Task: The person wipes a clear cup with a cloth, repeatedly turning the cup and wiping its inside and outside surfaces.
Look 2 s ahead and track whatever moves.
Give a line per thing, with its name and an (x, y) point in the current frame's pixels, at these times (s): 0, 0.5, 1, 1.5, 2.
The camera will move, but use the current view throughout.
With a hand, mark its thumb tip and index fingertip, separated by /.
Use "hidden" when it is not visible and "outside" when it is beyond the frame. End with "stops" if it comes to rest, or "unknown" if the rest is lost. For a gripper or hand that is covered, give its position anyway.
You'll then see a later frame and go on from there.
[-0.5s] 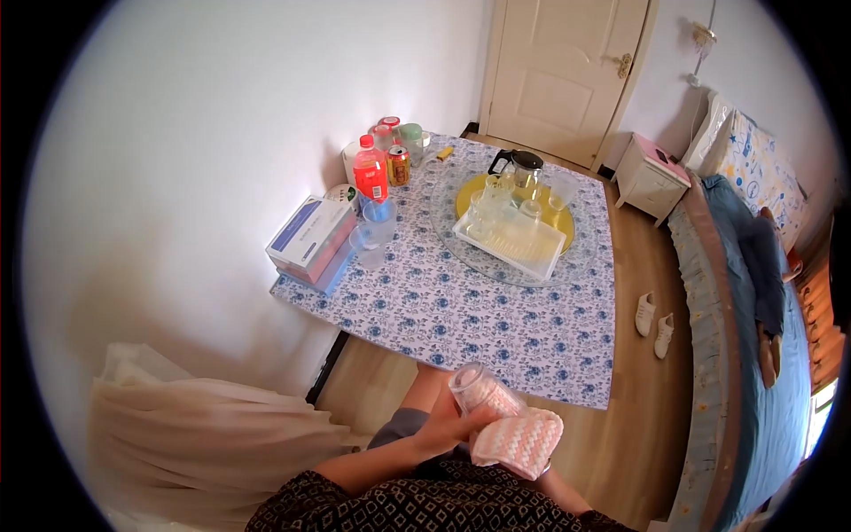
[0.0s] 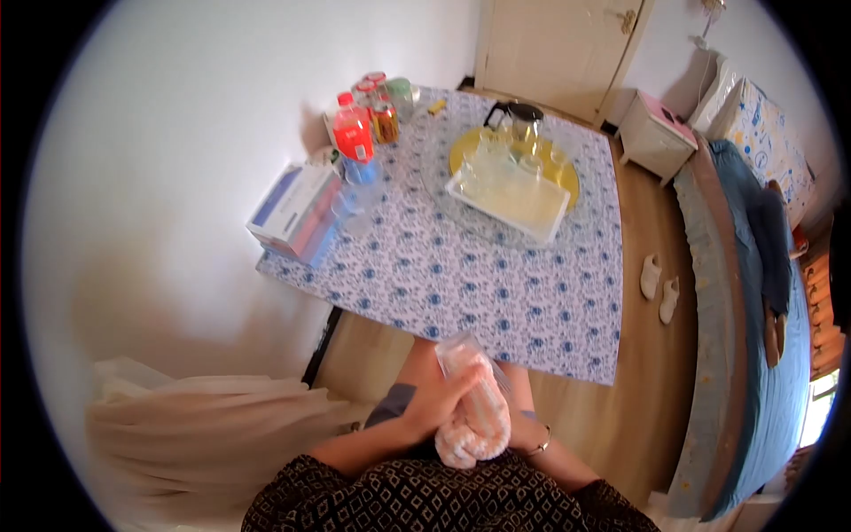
clear plastic cup: (469, 367) (471, 358) (459, 351) (459, 311) (421, 221)
pink and white cloth: (475, 426) (481, 420) (467, 405) (466, 362) (422, 258)
left hand: (477, 369)/(468, 341) (468, 370)/(479, 333) (453, 346)/(465, 345) (420, 308)/(472, 323) (392, 235)/(429, 237)
right hand: (461, 409)/(461, 376) (462, 414)/(454, 377) (455, 407)/(454, 371) (462, 356)/(456, 325) (423, 250)/(417, 237)

